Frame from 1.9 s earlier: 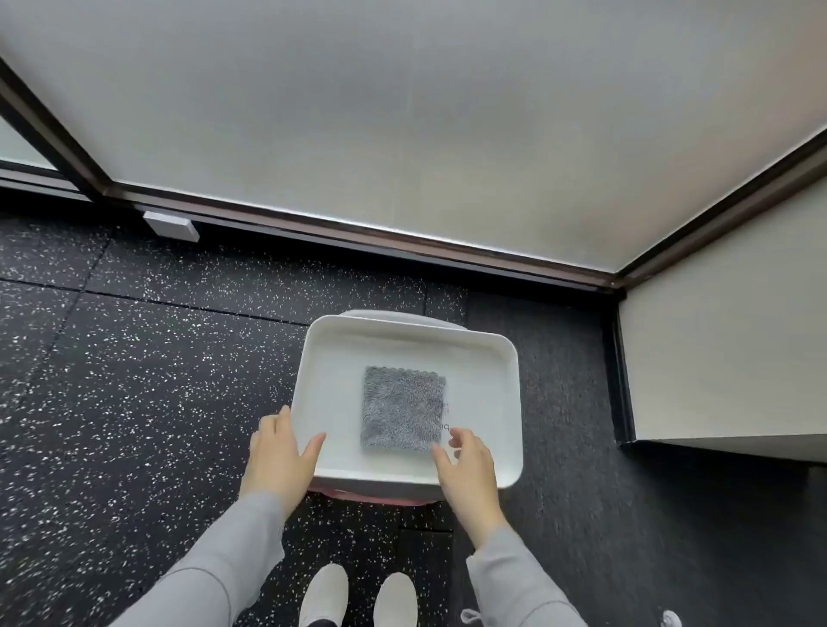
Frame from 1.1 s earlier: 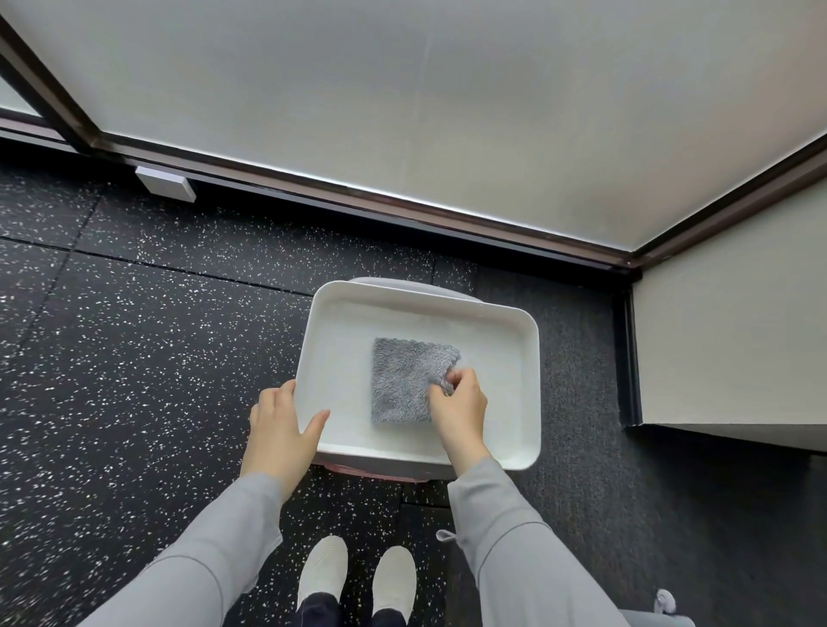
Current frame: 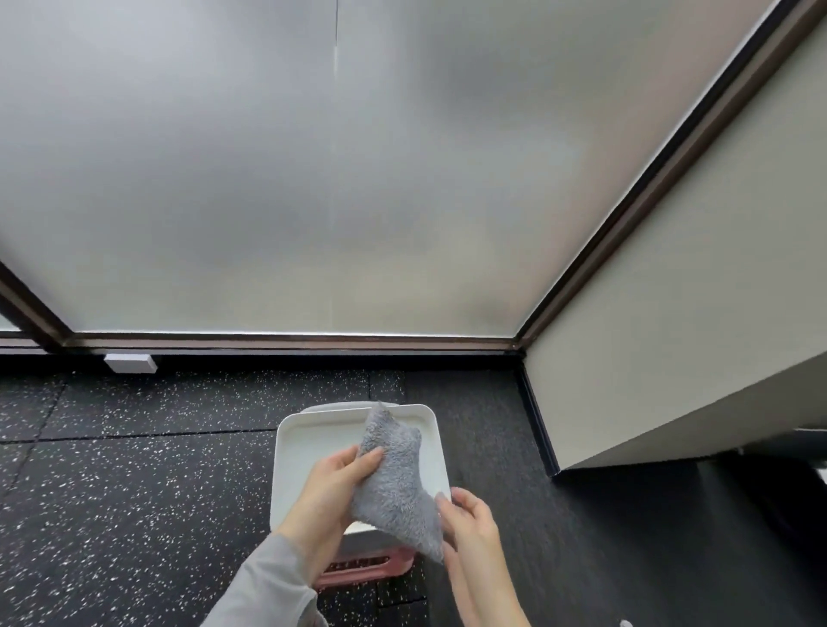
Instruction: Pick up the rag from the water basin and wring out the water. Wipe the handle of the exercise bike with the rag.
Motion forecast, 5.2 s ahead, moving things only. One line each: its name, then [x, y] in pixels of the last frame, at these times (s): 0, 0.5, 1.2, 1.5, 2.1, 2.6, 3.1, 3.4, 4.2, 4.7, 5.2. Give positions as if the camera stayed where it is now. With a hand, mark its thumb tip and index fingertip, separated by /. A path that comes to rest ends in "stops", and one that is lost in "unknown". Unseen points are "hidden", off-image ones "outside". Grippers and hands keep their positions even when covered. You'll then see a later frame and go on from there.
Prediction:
gray fluffy rag: [394, 483] [621, 549] hidden hidden hidden hidden hidden hidden hidden hidden hidden
left hand: [386, 453]/[396, 454] [599, 490]/[602, 489] unknown
right hand: [434, 500]/[440, 495] [638, 537]/[623, 508] unknown

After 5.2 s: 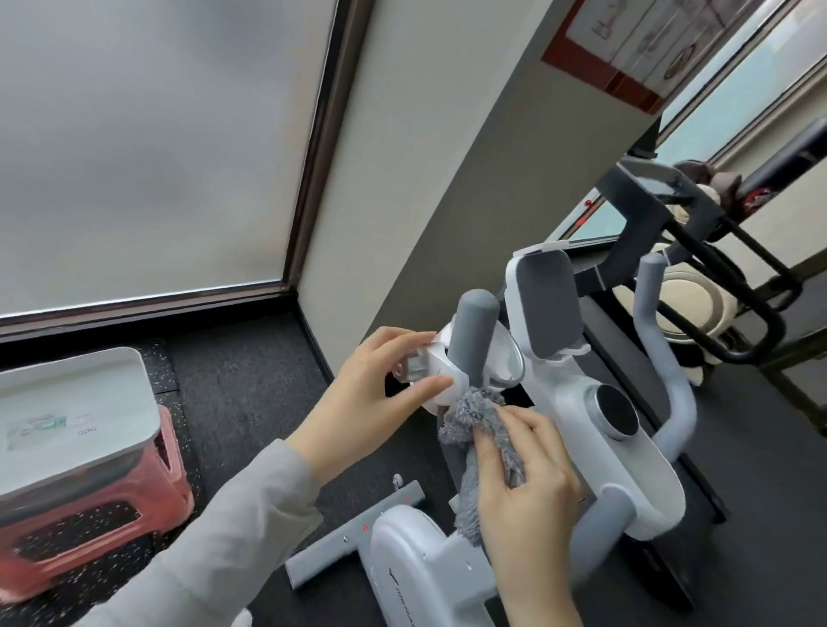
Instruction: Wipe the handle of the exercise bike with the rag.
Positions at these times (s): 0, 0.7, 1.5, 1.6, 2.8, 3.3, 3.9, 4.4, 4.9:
gray fluffy rag: [476, 440] [555, 567] [589, 565] [595, 566] [512, 607] [517, 574] [525, 526] [494, 462] [536, 564]
left hand: [452, 382]/[445, 332] [524, 533]/[504, 505] [556, 546]/[512, 500] [560, 549]/[512, 501] [500, 544]/[511, 495] [454, 436]/[474, 429] [452, 434]/[469, 417] [468, 500]/[469, 456] [530, 583]/[510, 513]
right hand: [480, 429]/[483, 407] [563, 577]/[559, 547] [597, 575]/[601, 547] [604, 578]/[609, 550] [518, 607]/outside unknown

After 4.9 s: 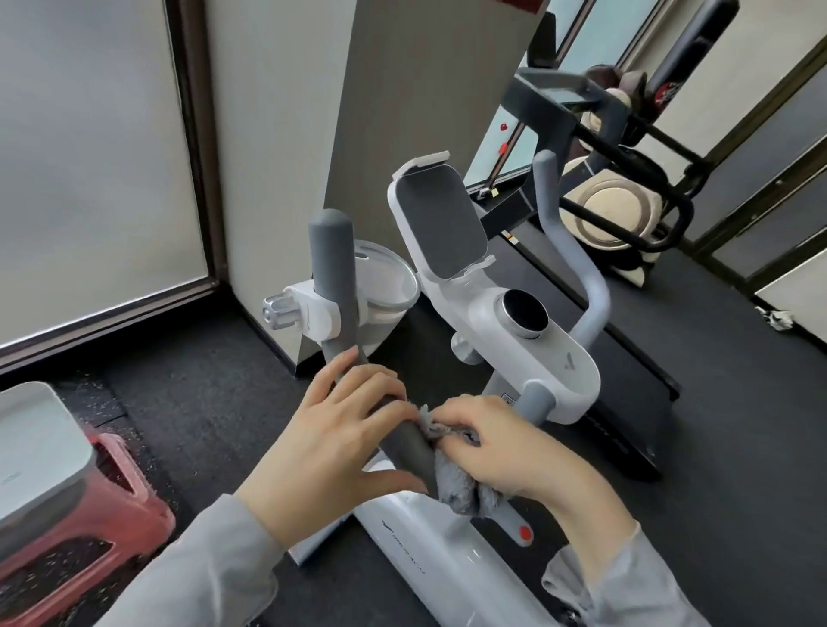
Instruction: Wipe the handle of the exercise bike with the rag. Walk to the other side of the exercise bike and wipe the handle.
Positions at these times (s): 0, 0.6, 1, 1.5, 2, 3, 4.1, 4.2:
gray fluffy rag: [455, 468] [516, 400] [513, 412] [586, 542] outside hidden hidden hidden
left hand: [435, 485]/[417, 428] [443, 479]/[417, 426] [445, 480]/[420, 425] [434, 491]/[413, 422] outside outside outside outside
right hand: [446, 432]/[442, 446] [530, 385]/[499, 387] [540, 414]/[510, 395] [605, 555]/[595, 505] outside unknown

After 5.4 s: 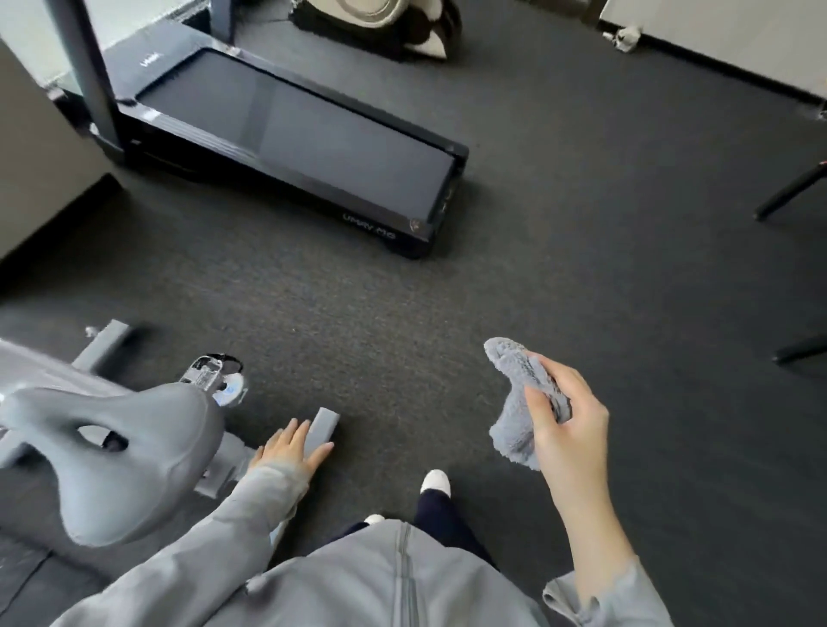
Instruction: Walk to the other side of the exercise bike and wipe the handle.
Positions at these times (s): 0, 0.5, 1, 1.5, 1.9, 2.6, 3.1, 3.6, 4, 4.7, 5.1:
gray fluffy rag: [521, 399] [493, 181] [387, 94] [230, 29] outside outside outside outside outside outside outside
left hand: [330, 440]/[305, 418] [339, 330]/[307, 329] [291, 276]/[260, 287] [199, 228]/[169, 247] [126, 200]/[96, 226] outside outside outside outside outside outside
right hand: [528, 388]/[525, 360] [492, 175]/[485, 148] [383, 93]/[372, 65] [224, 30]/outside outside outside outside outside outside outside outside

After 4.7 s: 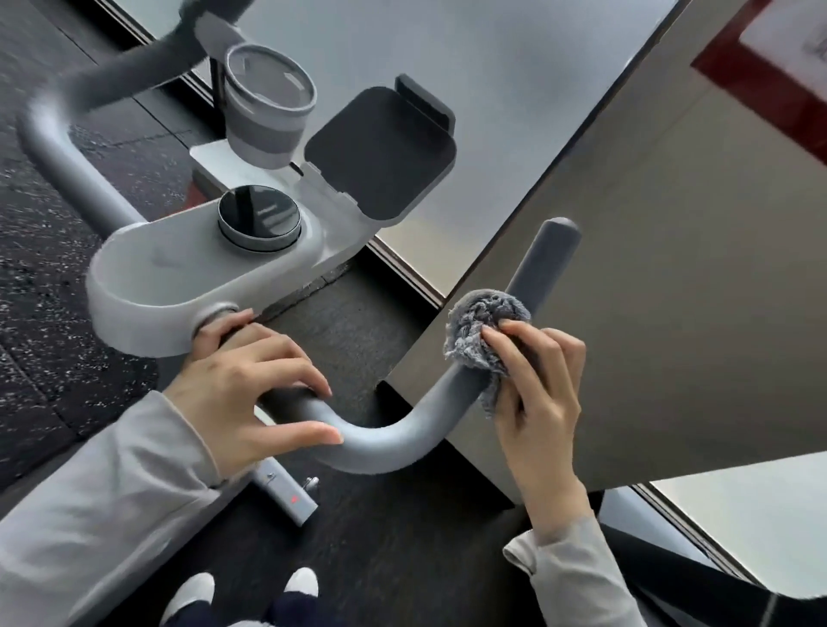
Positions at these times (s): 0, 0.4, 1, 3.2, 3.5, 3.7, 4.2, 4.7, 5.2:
gray fluffy rag: [481, 334] [533, 245] [563, 220] [220, 398] [191, 371] [179, 406] [299, 380] [257, 351] [355, 441]
left hand: [348, 430]/[332, 404] [513, 414]/[489, 329] [492, 388]/[496, 324] [192, 342]/[222, 321] [180, 320]/[214, 313] [192, 334]/[212, 315] [203, 351]/[213, 317] [206, 356]/[212, 319] [279, 434]/[292, 383]
right hand: [512, 349]/[494, 322] [566, 256]/[544, 235] [568, 217]/[556, 193] [243, 384]/[290, 389] [215, 348]/[261, 347] [211, 369]/[235, 354] [283, 361]/[312, 341] [242, 311]/[252, 348] [336, 390]/[355, 421]

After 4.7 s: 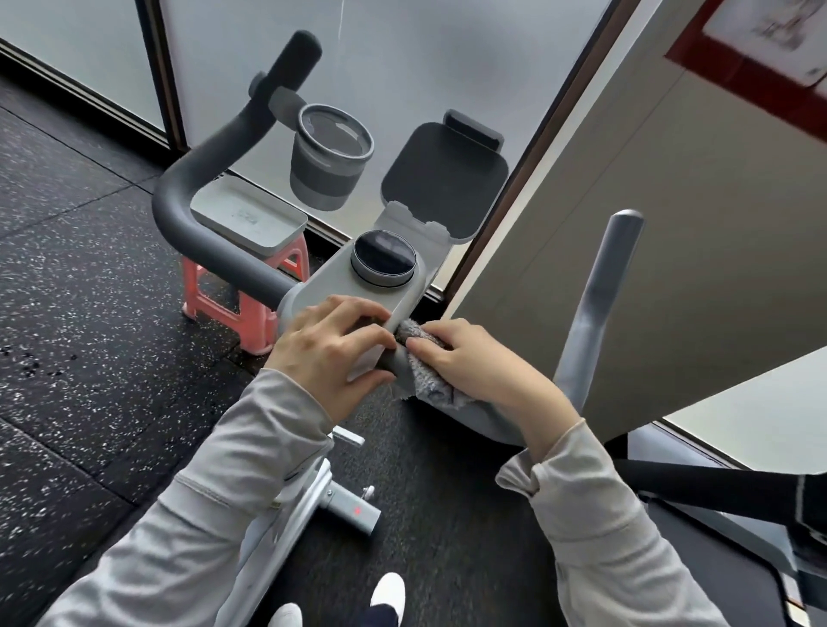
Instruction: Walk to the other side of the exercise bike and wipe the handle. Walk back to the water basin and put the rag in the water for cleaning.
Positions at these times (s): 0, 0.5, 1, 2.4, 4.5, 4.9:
gray fluffy rag: [426, 368] [521, 421] [531, 381] [600, 219] outside hidden
left hand: [391, 381]/[386, 350] [483, 426]/[464, 387] [506, 423]/[490, 375] [503, 418]/[487, 383] unknown
right hand: [405, 339]/[420, 367] [491, 385]/[513, 405] [523, 364]/[520, 369] [617, 208]/[593, 207] outside unknown

